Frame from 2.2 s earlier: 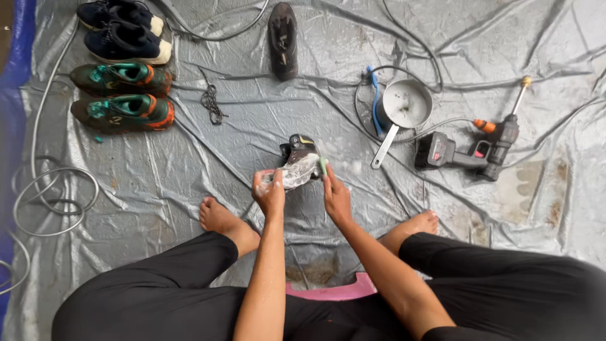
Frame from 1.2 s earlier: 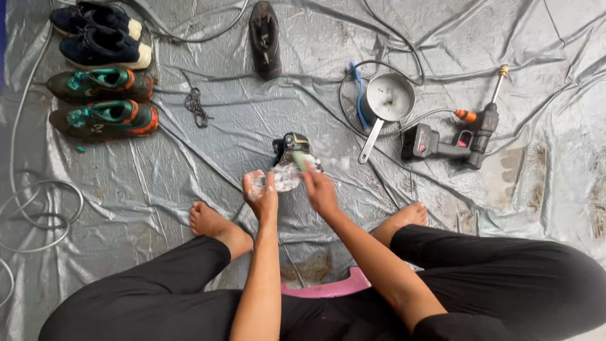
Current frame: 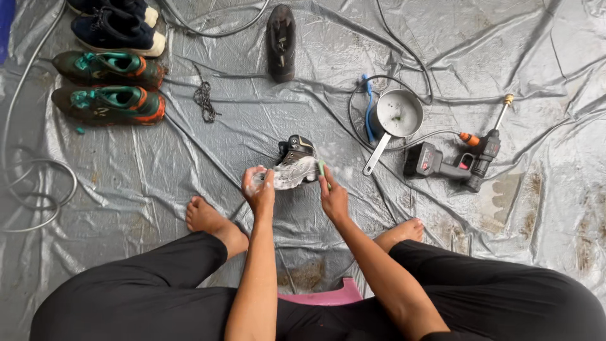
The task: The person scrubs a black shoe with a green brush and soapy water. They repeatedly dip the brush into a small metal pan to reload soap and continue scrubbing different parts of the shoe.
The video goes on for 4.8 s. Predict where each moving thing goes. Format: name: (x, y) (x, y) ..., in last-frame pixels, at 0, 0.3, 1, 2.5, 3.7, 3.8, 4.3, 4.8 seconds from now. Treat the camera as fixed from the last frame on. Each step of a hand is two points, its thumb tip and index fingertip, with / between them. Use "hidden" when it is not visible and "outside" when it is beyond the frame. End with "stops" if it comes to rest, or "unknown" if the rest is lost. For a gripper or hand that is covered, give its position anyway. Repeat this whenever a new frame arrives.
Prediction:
green scrub brush: (321, 169) (290, 166) (293, 172) (316, 177) (301, 168) (275, 179) (313, 171) (301, 170)
left hand: (271, 172)/(265, 170) (267, 171)/(267, 173) (265, 163)/(277, 170) (281, 166)/(279, 177) (270, 172)/(268, 182) (265, 177)/(266, 185) (263, 173)/(271, 184) (265, 167)/(276, 180)
right hand: (319, 177)/(320, 166) (294, 183)/(295, 168) (293, 187)/(293, 170) (312, 189)/(313, 173) (303, 179)/(301, 167) (284, 192)/(280, 178) (312, 180)/(314, 184) (300, 183)/(301, 168)

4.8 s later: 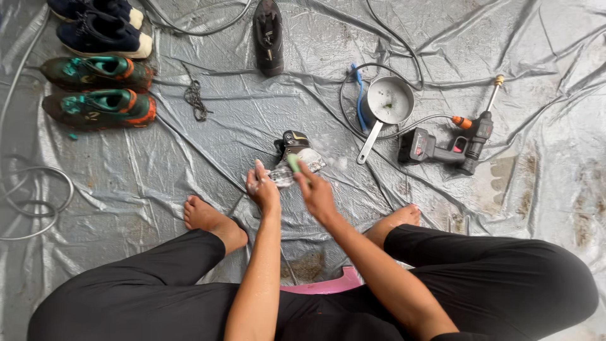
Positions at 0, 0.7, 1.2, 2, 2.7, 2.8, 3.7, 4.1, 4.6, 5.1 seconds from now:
black soapy shoe: (292, 163) (300, 164) (303, 169) (293, 165) (289, 160) (295, 159) (285, 168) (286, 166) (289, 163) (290, 164)
green scrub brush: (294, 164) (302, 163) (295, 171) (313, 167) (316, 159) (297, 157) (315, 161) (313, 160) (281, 170) (273, 174)
left hand: (259, 163)/(271, 175) (259, 159)/(278, 169) (253, 163)/(281, 177) (250, 163)/(274, 178) (266, 157)/(270, 169) (272, 158)/(273, 169) (249, 162)/(259, 176) (252, 162)/(262, 174) (250, 162)/(259, 174) (246, 171)/(263, 181)
right hand: (294, 176)/(294, 162) (305, 176)/(304, 161) (294, 185)/(294, 168) (317, 178)/(316, 166) (316, 166)/(316, 155) (296, 171)/(296, 155) (310, 170)/(311, 159) (311, 169)/(311, 157) (283, 183)/(282, 167) (277, 188)/(274, 171)

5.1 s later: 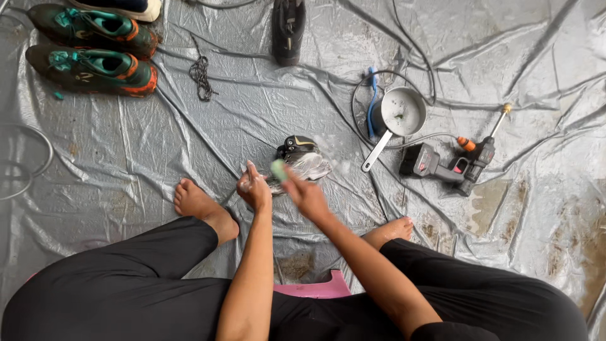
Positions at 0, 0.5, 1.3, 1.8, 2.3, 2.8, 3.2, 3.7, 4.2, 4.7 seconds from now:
black soapy shoe: (297, 162) (299, 167) (297, 175) (304, 169) (302, 170) (302, 173) (310, 169) (322, 159) (324, 154) (334, 159)
green scrub brush: (279, 170) (325, 158) (316, 164) (281, 186) (333, 160) (321, 165) (376, 126) (396, 119) (293, 172) (340, 160)
left hand: (251, 163)/(267, 176) (254, 162)/(274, 176) (252, 188)/(258, 195) (256, 187)/(261, 191) (259, 176)/(267, 191) (263, 179)/(271, 192) (272, 185)/(274, 185) (302, 184)/(290, 182) (284, 170)/(287, 170) (312, 176)/(310, 155)
right hand: (282, 186)/(281, 168) (322, 168)/(324, 156) (313, 176)/(315, 162) (284, 198)/(282, 182) (329, 168)/(335, 157) (316, 176)/(320, 160) (366, 133)/(373, 119) (395, 122)/(403, 118) (293, 185)/(291, 169) (334, 172)/(336, 156)

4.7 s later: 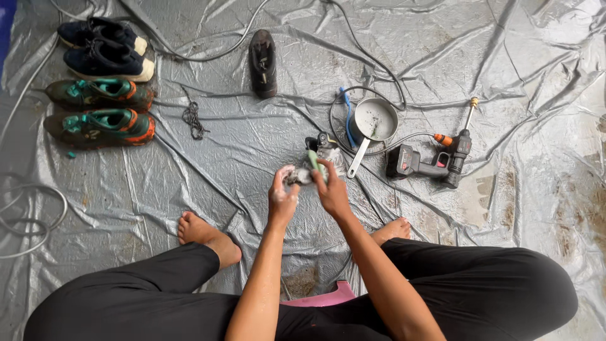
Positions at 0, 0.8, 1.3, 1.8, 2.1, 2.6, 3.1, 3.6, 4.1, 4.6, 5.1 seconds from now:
black soapy shoe: (312, 165) (292, 168) (301, 165) (294, 171) (305, 166) (297, 171) (305, 165) (292, 172) (292, 173) (292, 181) (292, 183)
green scrub brush: (315, 163) (310, 168) (292, 175) (304, 172) (290, 176) (308, 173) (283, 177) (308, 174) (290, 177) (293, 182) (310, 168)
left hand: (295, 183)/(291, 165) (283, 190)/(276, 172) (289, 186)/(282, 171) (264, 179)/(271, 172) (274, 175)/(282, 166) (271, 178)/(280, 172) (268, 178)/(279, 164) (272, 173)/(271, 179) (273, 182)/(262, 186) (267, 193)/(260, 209) (272, 192)/(270, 209)
right hand: (311, 174)/(312, 161) (309, 173)/(308, 170) (290, 180)/(291, 174) (304, 179)/(305, 175) (288, 184)/(291, 179) (306, 180)/(310, 175) (282, 188)/(285, 179) (306, 182)/(309, 177) (291, 184)/(292, 179) (298, 192)/(298, 188) (307, 175)/(311, 172)

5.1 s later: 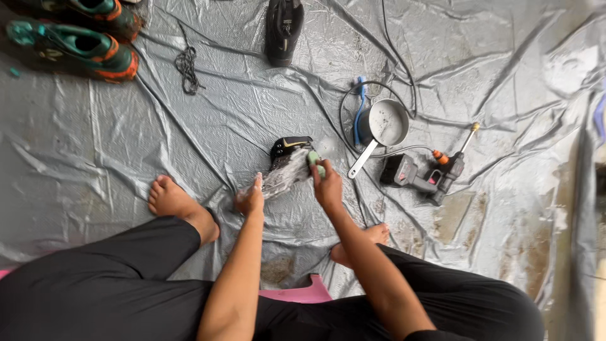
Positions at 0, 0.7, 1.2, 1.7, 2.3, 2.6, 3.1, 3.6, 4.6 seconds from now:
black soapy shoe: (286, 169) (288, 169) (296, 166) (290, 171) (294, 168) (296, 169) (301, 166) (305, 168) (306, 172)
green scrub brush: (315, 161) (316, 157) (280, 180) (315, 166) (300, 174) (339, 169) (389, 131) (371, 125) (293, 182)
left hand: (263, 174)/(255, 191) (265, 175)/(261, 191) (263, 174)/(261, 192) (265, 175)/(260, 189) (266, 179)/(262, 191) (266, 179)/(250, 191) (281, 192)/(264, 193) (292, 194)/(271, 190) (302, 208)/(278, 195)
right hand: (311, 168)/(315, 166) (310, 162)/(315, 160) (279, 191)/(282, 183) (314, 176)/(318, 171) (295, 183)/(298, 176) (330, 174)/(337, 171) (386, 138)/(392, 131) (369, 136)/(371, 129) (305, 193)/(302, 188)

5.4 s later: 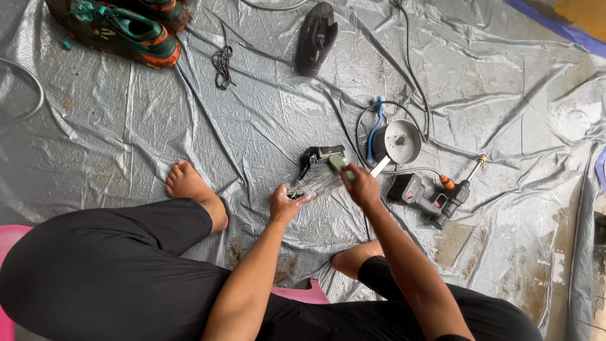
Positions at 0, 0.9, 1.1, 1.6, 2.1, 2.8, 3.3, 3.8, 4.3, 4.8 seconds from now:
green scrub brush: (339, 165) (297, 196) (310, 182) (320, 174) (323, 174) (320, 174) (304, 179) (315, 170) (314, 173) (306, 181)
left hand: (313, 199)/(292, 190) (316, 199)/(295, 189) (311, 197)/(285, 187) (315, 202)/(289, 197) (316, 198)/(293, 198) (315, 196)/(292, 192) (306, 198)/(283, 188) (307, 190)/(282, 182) (313, 200)/(291, 191) (315, 202)/(290, 192)
right hand: (341, 175)/(341, 172) (311, 193)/(311, 192) (311, 193)/(312, 188) (330, 188)/(330, 182) (328, 187)/(327, 181) (323, 187)/(322, 181) (311, 188)/(309, 185) (316, 182)/(315, 176) (318, 185)/(316, 178) (303, 190)/(305, 186)

